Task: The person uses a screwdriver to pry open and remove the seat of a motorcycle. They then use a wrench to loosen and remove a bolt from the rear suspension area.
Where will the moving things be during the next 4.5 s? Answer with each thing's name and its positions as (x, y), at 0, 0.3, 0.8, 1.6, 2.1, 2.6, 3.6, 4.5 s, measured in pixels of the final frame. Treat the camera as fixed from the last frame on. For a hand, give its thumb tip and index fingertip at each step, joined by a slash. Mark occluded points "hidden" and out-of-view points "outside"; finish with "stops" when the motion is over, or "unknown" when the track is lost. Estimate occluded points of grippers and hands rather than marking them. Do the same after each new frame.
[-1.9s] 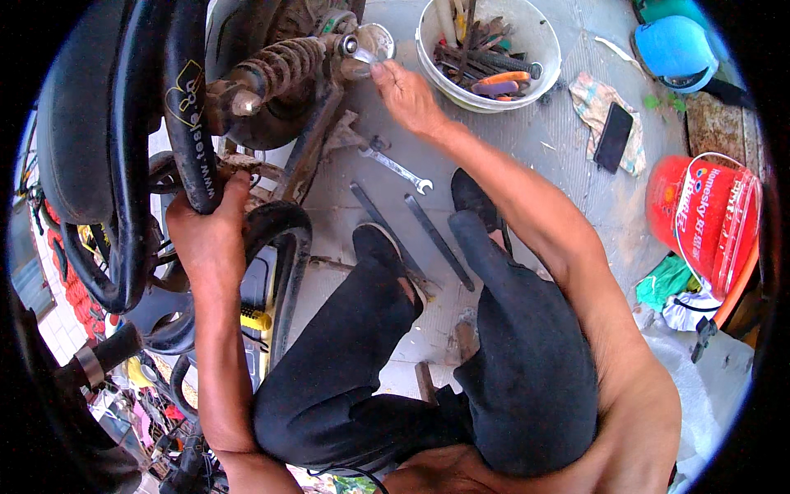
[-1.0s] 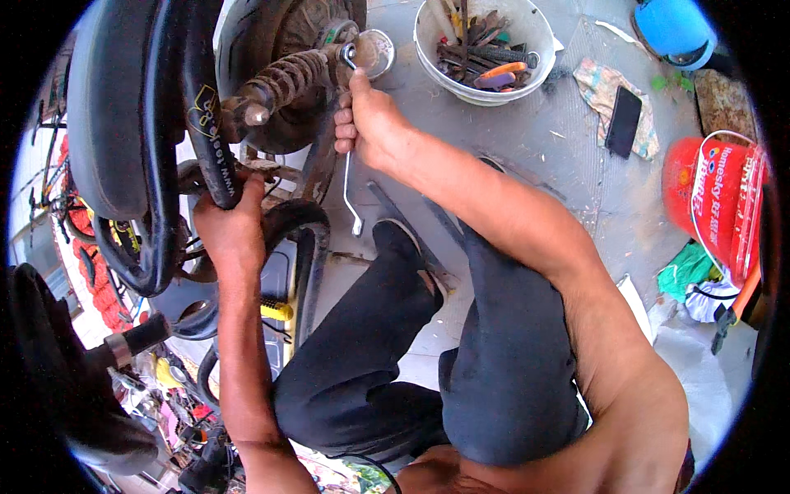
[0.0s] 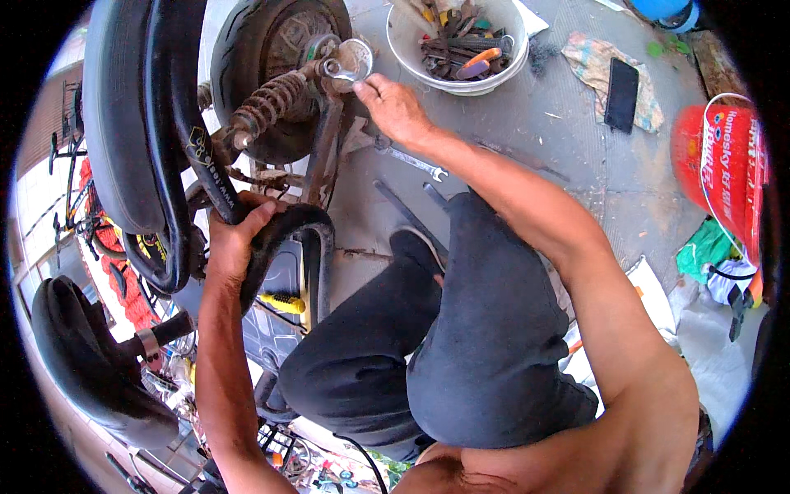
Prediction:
silver offset ring wrench: (385, 104) (382, 91) (378, 105) (314, 147) (375, 110) (384, 97) (338, 147) (383, 102)
right hand: (358, 87)/(368, 92) (359, 85)/(369, 83) (355, 86)/(362, 94) (331, 81)/(321, 99) (350, 92)/(360, 109) (357, 85)/(368, 93) (338, 86)/(329, 116) (357, 85)/(370, 99)

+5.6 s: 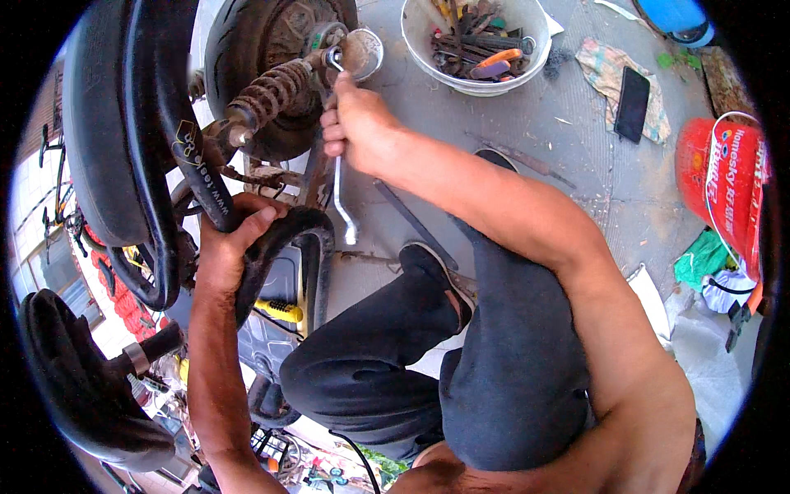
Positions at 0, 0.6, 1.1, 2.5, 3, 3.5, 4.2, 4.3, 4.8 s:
silver offset ring wrench: (338, 148) (401, 98) (393, 86) (363, 154) (336, 140) (303, 224) (376, 147) (362, 153) (323, 205)
left hand: (270, 214)/(269, 210) (272, 214)/(270, 211) (273, 213)/(270, 211) (259, 199)/(257, 198) (261, 197)/(257, 200) (265, 191)/(248, 182) (278, 182)/(257, 181) (275, 176)/(256, 169) (272, 175)/(263, 168)
right hand: (342, 77)/(330, 109) (375, 78)/(381, 80) (367, 78)/(375, 77) (316, 147)/(337, 143) (293, 138)/(310, 127) (283, 151)/(283, 196) (313, 120)/(342, 133) (310, 123)/(337, 133) (293, 141)/(299, 176)

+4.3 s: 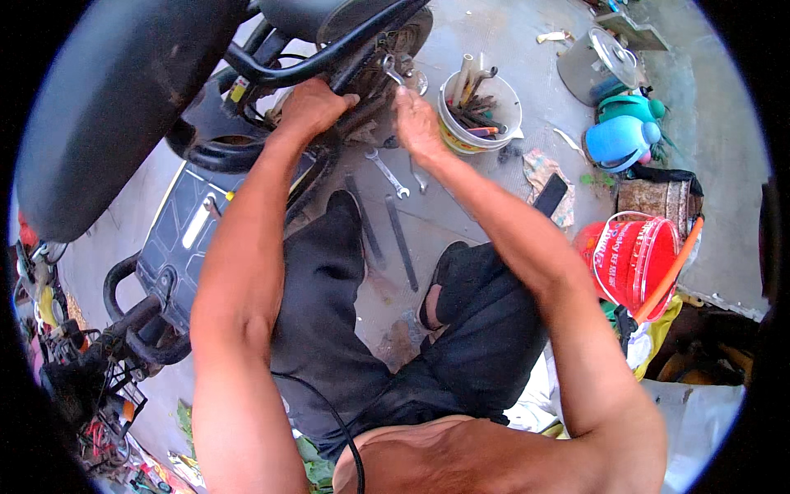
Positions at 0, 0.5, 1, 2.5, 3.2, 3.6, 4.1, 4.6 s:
silver offset ring wrench: (409, 123) (370, 135) (391, 127) (380, 118) (391, 121) (403, 111) (372, 135) (403, 133)
right hand: (402, 88)/(398, 106) (388, 89)/(369, 110) (392, 89)/(382, 108) (385, 89)/(375, 101) (400, 85)/(388, 103) (390, 90)/(394, 98) (388, 87)/(366, 110) (413, 77)/(395, 104)

